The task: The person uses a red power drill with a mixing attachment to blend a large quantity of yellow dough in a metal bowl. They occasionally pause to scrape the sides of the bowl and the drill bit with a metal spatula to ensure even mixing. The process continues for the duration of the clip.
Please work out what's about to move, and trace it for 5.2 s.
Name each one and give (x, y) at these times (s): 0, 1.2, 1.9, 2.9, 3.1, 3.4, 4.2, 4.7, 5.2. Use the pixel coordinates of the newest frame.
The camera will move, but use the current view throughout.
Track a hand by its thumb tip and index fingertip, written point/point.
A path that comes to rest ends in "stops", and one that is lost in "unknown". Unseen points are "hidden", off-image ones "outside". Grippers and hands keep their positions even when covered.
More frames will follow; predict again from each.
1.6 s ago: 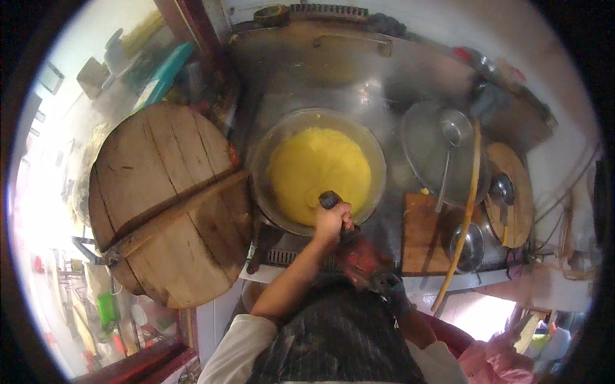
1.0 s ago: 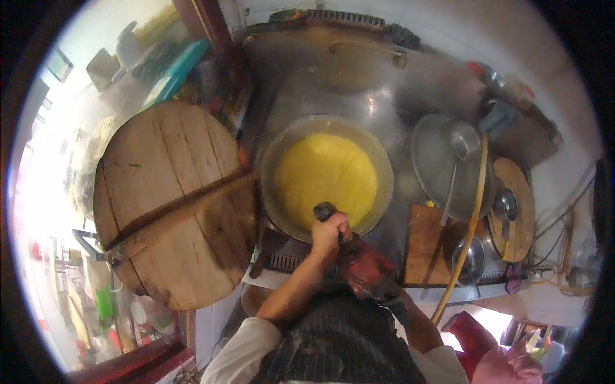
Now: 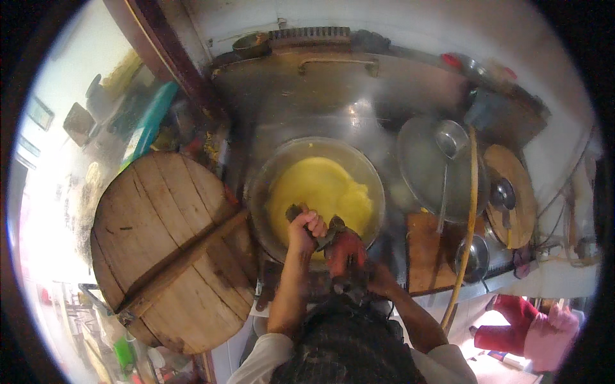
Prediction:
red power drill with mixing attachment: (346, 253) (355, 290) (341, 246) (342, 287) (350, 289) (346, 277) (342, 249) (332, 257) (343, 218)
left hand: (310, 214)/(307, 210) (323, 248)/(315, 248) (303, 210)/(300, 209) (308, 251)/(306, 255) (320, 252)/(315, 252) (312, 240)/(306, 241) (309, 208)/(306, 210) (295, 196)/(297, 199) (378, 264)/(379, 258)
right hand: (355, 280)/(356, 268) (364, 294)/(351, 286) (349, 273)/(348, 256) (354, 297)/(348, 285) (364, 296)/(353, 287) (362, 279)/(347, 272) (351, 274)/(351, 258) (351, 300)/(347, 293) (353, 277)/(350, 275)

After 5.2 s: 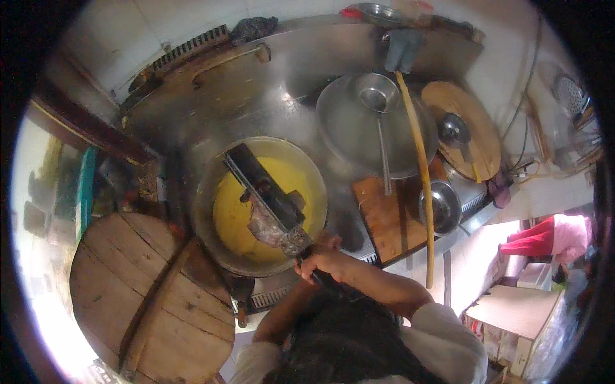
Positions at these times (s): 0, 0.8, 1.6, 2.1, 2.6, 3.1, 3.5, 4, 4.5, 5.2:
red power drill with mixing attachment: (274, 219) (289, 191) (274, 202) (280, 206) (301, 202) (300, 213) (296, 234) (275, 267) (305, 270) (278, 275)
small lump of yellow dough: hidden hidden hidden (323, 215) (179, 290) (187, 242) hidden hidden hidden hidden
left hand: (338, 246)/(338, 240) (369, 195)/(367, 185) (351, 185)/(350, 182) (319, 232)/(316, 226) (215, 277)/(205, 266) (212, 235)/(206, 231) (238, 194)/(246, 189) (215, 245)/(218, 248) (251, 252)/(248, 256) (214, 260)/(212, 263)
right hand: (304, 274)/(302, 272) (315, 247)/(313, 245) (308, 257)/(307, 257) (310, 260)/(304, 254) (330, 257)/(318, 250) (327, 267)/(315, 258) (324, 287)/(309, 276) (310, 293)/(300, 272) (327, 288)/(325, 273) (314, 294)/(300, 276)

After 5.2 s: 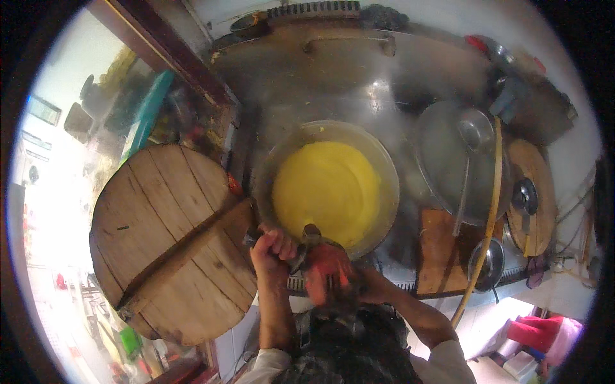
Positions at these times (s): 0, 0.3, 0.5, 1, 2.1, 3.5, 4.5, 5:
red power drill with mixing attachment: (329, 272) (325, 246) (335, 235) (337, 279) (351, 279) (334, 248) (315, 280) (359, 285)
left hand: (273, 235)/(269, 237) (276, 210)/(272, 208) (290, 197)/(286, 196) (283, 234)/(279, 233) (317, 234)/(306, 236) (290, 210)/(284, 211) (259, 244)/(254, 247) (319, 240)/(312, 240)
right hand: (351, 300)/(343, 277) (344, 274)/(340, 247) (351, 262)/(351, 242) (359, 311)/(355, 293) (358, 285)/(355, 272) (348, 258)/(344, 251) (343, 307)/(337, 292) (367, 292)/(362, 283)

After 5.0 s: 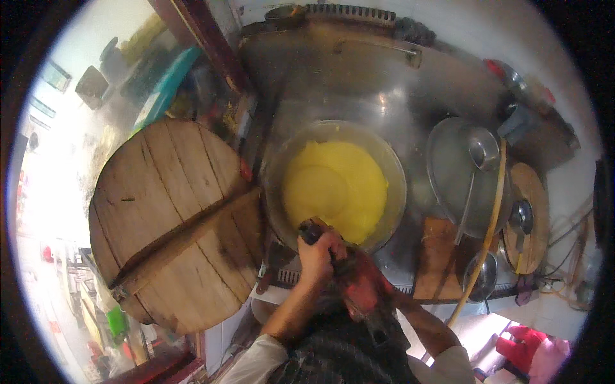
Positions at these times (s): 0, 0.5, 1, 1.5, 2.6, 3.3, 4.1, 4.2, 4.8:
red power drill with mixing attachment: (363, 283) (352, 237) (327, 286) (351, 290) (356, 298) (339, 232) (342, 238) (341, 236) (380, 215)
left hand: (333, 234)/(325, 233) (321, 190)/(314, 191) (275, 233)/(270, 233) (322, 241)/(315, 242) (313, 250)/(305, 252) (298, 186)/(294, 188) (309, 147)/(307, 148) (303, 154)/(299, 153) (273, 285)/(270, 276)
right hand: (367, 292)/(361, 283) (357, 255)/(354, 246) (351, 323)/(346, 304) (359, 301)/(354, 287) (373, 324)/(363, 302) (355, 264)/(349, 242) (340, 304)/(338, 293) (341, 302)/(339, 291) (371, 274)/(360, 258)

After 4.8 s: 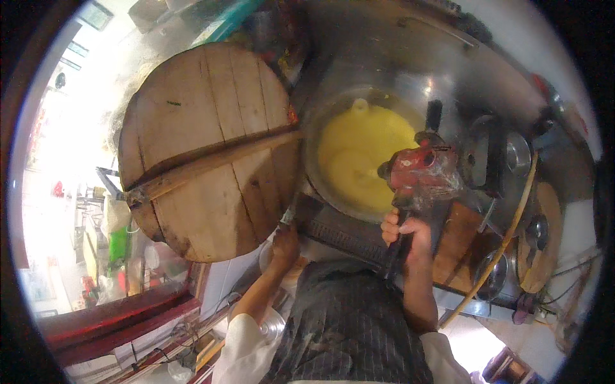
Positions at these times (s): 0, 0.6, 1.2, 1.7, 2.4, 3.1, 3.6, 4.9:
red power drill with mixing attachment: (425, 173) (423, 178) (421, 179) (419, 179) (433, 189) (442, 191) (444, 195) (438, 194)
left hand: (293, 235)/(291, 225) (278, 230)/(272, 215) (278, 218)/(271, 213) (289, 205)/(283, 200) (317, 173)/(310, 165) (336, 111)/(335, 109) (410, 135)/(415, 136) (296, 214)/(302, 200)
right hand: (405, 229)/(397, 212) (406, 234)/(398, 218) (405, 237)/(397, 220) (404, 237)/(397, 222) (416, 244)/(408, 228) (425, 239)/(415, 227) (430, 240)/(416, 226) (424, 241)/(414, 244)

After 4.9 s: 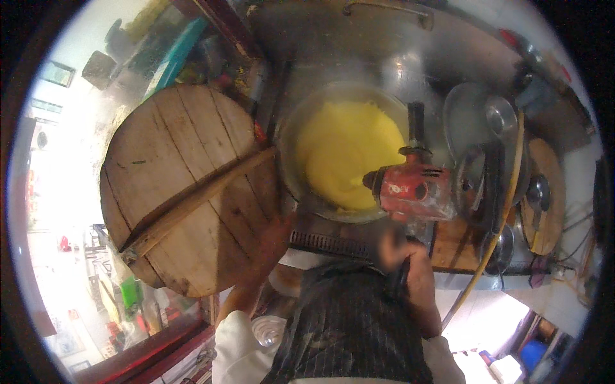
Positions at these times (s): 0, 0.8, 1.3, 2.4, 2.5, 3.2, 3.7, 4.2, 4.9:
red power drill with mixing attachment: (415, 190) (389, 166) (381, 162) (387, 160) (388, 160) (392, 158) (393, 160) (400, 168) (401, 169)
metal spatula: hidden (332, 169) (329, 162) (332, 176) (344, 167) (349, 166) (341, 170) hidden hidden
left hand: (286, 229)/(289, 215) (334, 196)/(331, 193) (329, 188)/(328, 183) (332, 197)/(330, 193) (334, 196)/(332, 193) (339, 195)/(336, 197) (337, 195)/(335, 193) (286, 229)/(286, 229) (298, 206)/(299, 197)
right hand: (408, 242)/(398, 247) (389, 235)/(378, 218) (383, 224)/(372, 210) (389, 223)/(377, 208) (390, 223)/(378, 207) (391, 228)/(380, 212) (394, 230)/(381, 214) (400, 237)/(387, 221) (403, 236)/(390, 218)

